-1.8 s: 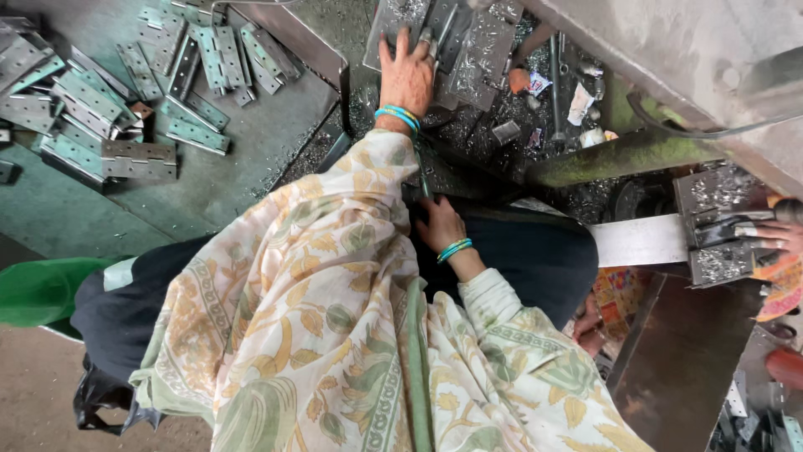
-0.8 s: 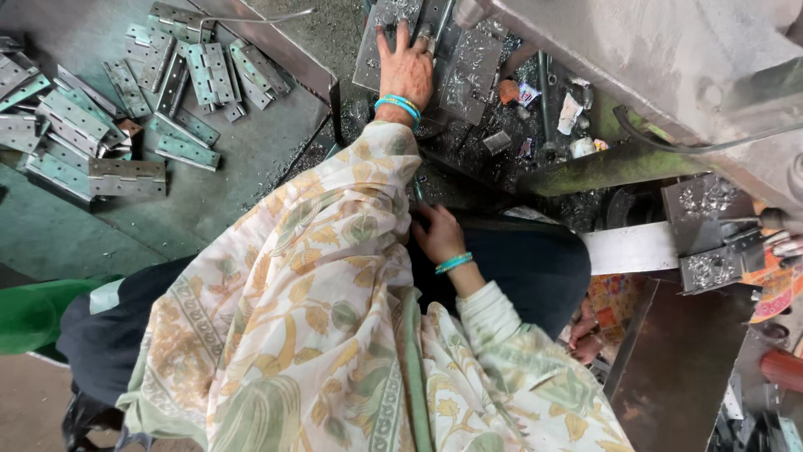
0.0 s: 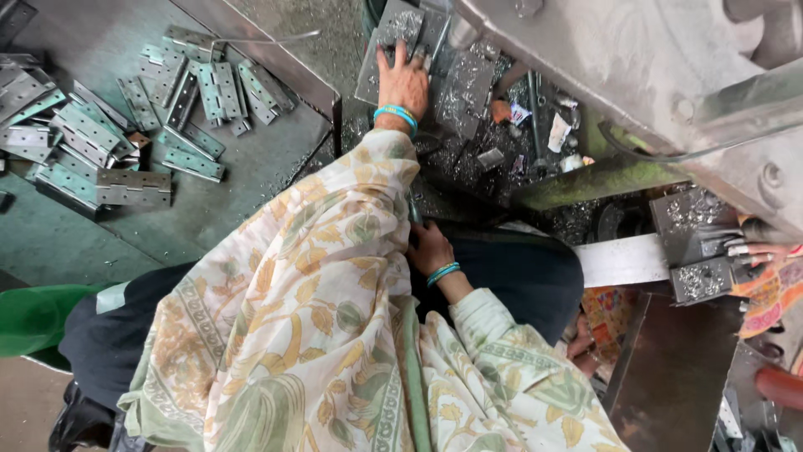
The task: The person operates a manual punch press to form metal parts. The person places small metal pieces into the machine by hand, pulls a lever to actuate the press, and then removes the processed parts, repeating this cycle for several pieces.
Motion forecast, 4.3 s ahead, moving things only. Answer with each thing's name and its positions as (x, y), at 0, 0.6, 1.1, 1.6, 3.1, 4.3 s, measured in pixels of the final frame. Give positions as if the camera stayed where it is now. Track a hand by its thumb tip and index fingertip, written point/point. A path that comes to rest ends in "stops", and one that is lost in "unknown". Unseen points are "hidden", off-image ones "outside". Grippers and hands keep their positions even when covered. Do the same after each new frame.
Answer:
bent metal press lever with black grip: (415, 212) (421, 200) (423, 196) (423, 196) (415, 202) (414, 204)
steel hinge with holes: (438, 44) (418, 105) (428, 136) (417, 104) (428, 59) (430, 37)
left hand: (423, 80)/(423, 63) (401, 153)/(404, 133) (402, 135)/(400, 120) (395, 107)/(383, 83) (415, 92)/(414, 79) (422, 74)/(417, 61)
right hand: (404, 246)/(409, 226) (413, 225)/(418, 212) (437, 181)/(459, 147) (440, 133)/(441, 115) (410, 237)/(413, 217) (408, 233)/(410, 213)

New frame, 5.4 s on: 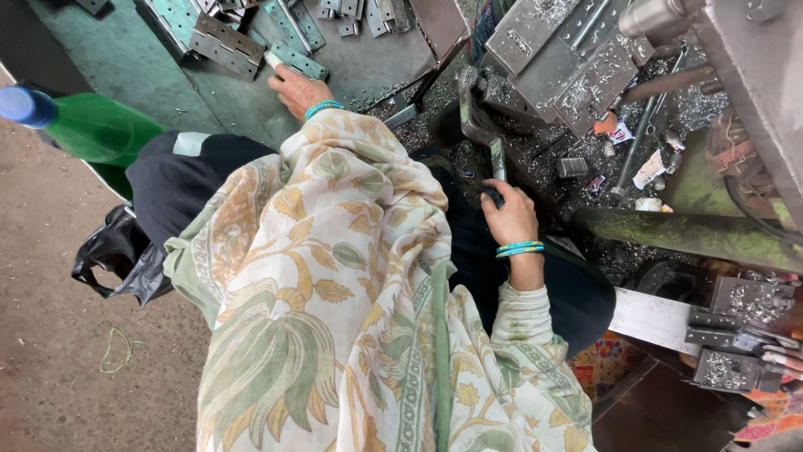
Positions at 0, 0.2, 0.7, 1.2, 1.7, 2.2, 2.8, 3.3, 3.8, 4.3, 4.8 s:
bent metal press lever with black grip: (494, 149) (493, 153) (497, 151) (497, 148) (513, 156) (517, 152) (513, 153) (513, 148) (494, 162) (502, 154) (504, 151)
steel hinge with holes: (299, 63) (295, 62) (294, 66) (295, 76) (441, 24) (570, 60) (570, 55) (578, 50) (590, 36) (594, 31) (594, 30)
left hand: (309, 76)/(289, 60) (314, 75)/(297, 61) (318, 81)/(301, 66) (314, 86)/(293, 61) (427, 41)/outside (532, 86)/(543, 62) (526, 80)/(527, 67) (527, 79)/(532, 66) (537, 81)/(539, 66) (547, 69)/(551, 55) (548, 62)/(553, 53)
right hand: (483, 195)/(487, 180) (481, 198)/(485, 183) (482, 194)/(486, 180) (482, 190)/(485, 177) (490, 193)/(496, 178) (495, 193)/(496, 174) (490, 186)/(496, 170) (493, 191)/(516, 154) (469, 207)/(497, 173) (480, 197)/(507, 169) (484, 195)/(510, 165)

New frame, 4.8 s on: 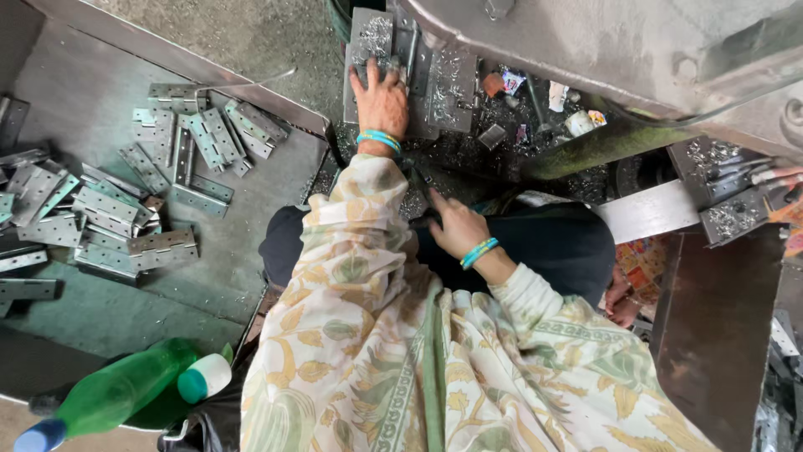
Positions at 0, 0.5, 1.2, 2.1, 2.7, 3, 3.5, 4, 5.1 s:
bent metal press lever with black grip: (422, 183) (421, 188) (418, 188) (426, 195) (428, 193) (432, 192) (426, 196) (426, 196) (426, 210)
steel hinge with holes: (412, 58) (413, 55) (409, 57) (410, 102) (412, 97) (417, 112) (455, 103) (409, 94) (412, 78)
left hand: (402, 94)/(401, 82) (405, 94)/(402, 79) (408, 103)/(403, 85) (405, 139)/(402, 112) (406, 134)/(402, 117) (411, 141)/(408, 123) (419, 107)/(411, 89) (408, 131)/(400, 110) (411, 117)/(404, 109)
right hand: (433, 226)/(435, 188) (432, 234)/(434, 194) (428, 229)/(430, 191) (428, 218)/(433, 182) (431, 216)/(433, 181) (440, 202)/(441, 169) (470, 121)/(476, 102) (428, 179)/(429, 143) (428, 236)/(434, 208)

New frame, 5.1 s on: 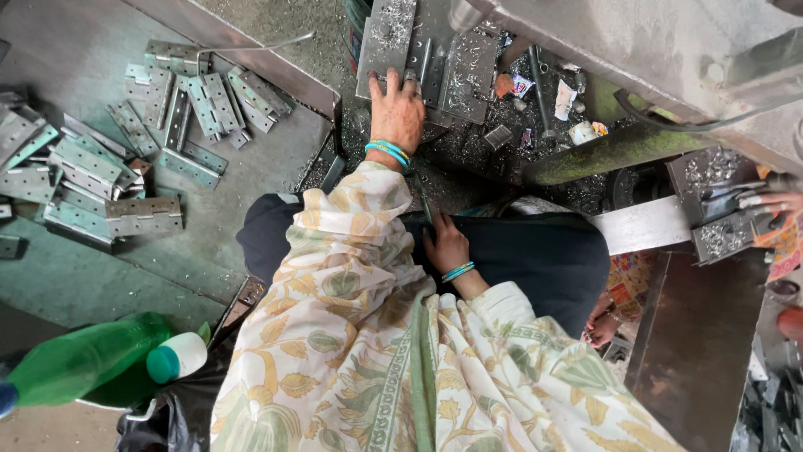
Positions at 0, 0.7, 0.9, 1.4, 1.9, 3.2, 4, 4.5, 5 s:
bent metal press lever with black grip: (424, 202) (424, 191) (425, 191) (424, 184) (420, 199) (391, 175) (390, 173) (386, 166) (387, 165)
steel hinge with holes: (424, 70) (427, 51) (426, 42) (423, 28) (419, 24) (409, 9) stops
bunch of steel hinges: (98, 186) (98, 186) (98, 186) (98, 186) (98, 186) (71, 211) (218, 162) (209, 193) (209, 193)
left hand: (419, 108)/(412, 100) (418, 86)/(413, 79) (415, 77)/(411, 73) (418, 85)/(413, 72) (399, 75)/(395, 56) (76, 211)/(34, 222) (215, 181)/(182, 158) unknown
right hand: (423, 229)/(431, 202) (429, 229)/(436, 193) (431, 227)/(436, 189) (432, 215)/(433, 184) (422, 232)/(427, 191) (417, 210)/(411, 176) (413, 207)/(409, 174) stops

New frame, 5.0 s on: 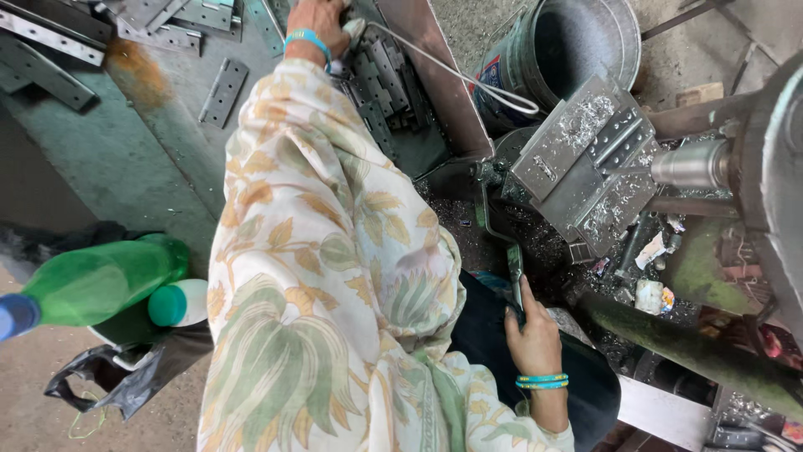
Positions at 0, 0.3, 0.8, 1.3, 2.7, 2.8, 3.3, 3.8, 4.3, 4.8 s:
bent metal press lever with black grip: (514, 261) (515, 263) (515, 262) (516, 259) (517, 286) (519, 288) (535, 295) (540, 296) (587, 367) (587, 367)
steel hinge with holes: (223, 92) (223, 92) (223, 92) (223, 92) (212, 181) (218, 186) (688, 388) outside outside outside
left hand: (340, 34)/(338, 13) (318, 79)/(308, 67) (273, 74)/(253, 58) (308, 107)/(301, 97) (215, 168)/(185, 138) (221, 159)/(185, 126) (589, 323)/(677, 341) outside outside outside
right hand: (509, 308)/(524, 274) (508, 305)/(524, 273) (512, 305)/(526, 272) (511, 302)/(526, 270) (507, 317)/(525, 282) (508, 319)/(526, 284) (516, 316)/(534, 283) (516, 312)/(532, 284) (487, 408)/(486, 392) outside

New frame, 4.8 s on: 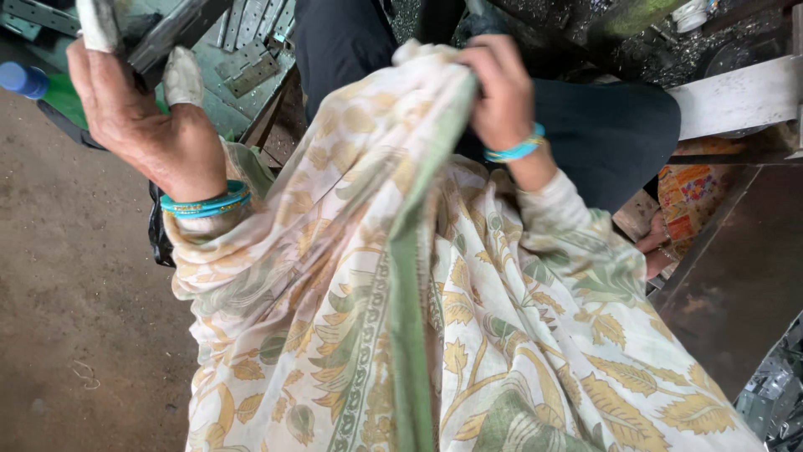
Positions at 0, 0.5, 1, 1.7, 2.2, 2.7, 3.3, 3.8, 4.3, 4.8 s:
bent metal press lever with black grip: (477, 8) (477, 8) (477, 8) outside outside (468, 10) (458, 13) (457, 34) stops
steel hinge with holes: (176, 31) outside outside outside outside outside outside outside outside outside
left hand: (175, 54)/(101, 16) outside outside outside outside outside outside outside outside outside
right hand: (460, 78)/(461, 61) (719, 242)/(741, 227) (606, 243)/(601, 227) (468, 70)/(473, 27) (460, 79)/(470, 30) (462, 81)/(469, 29) (456, 72)/(473, 26) (454, 89)/(472, 46) stops

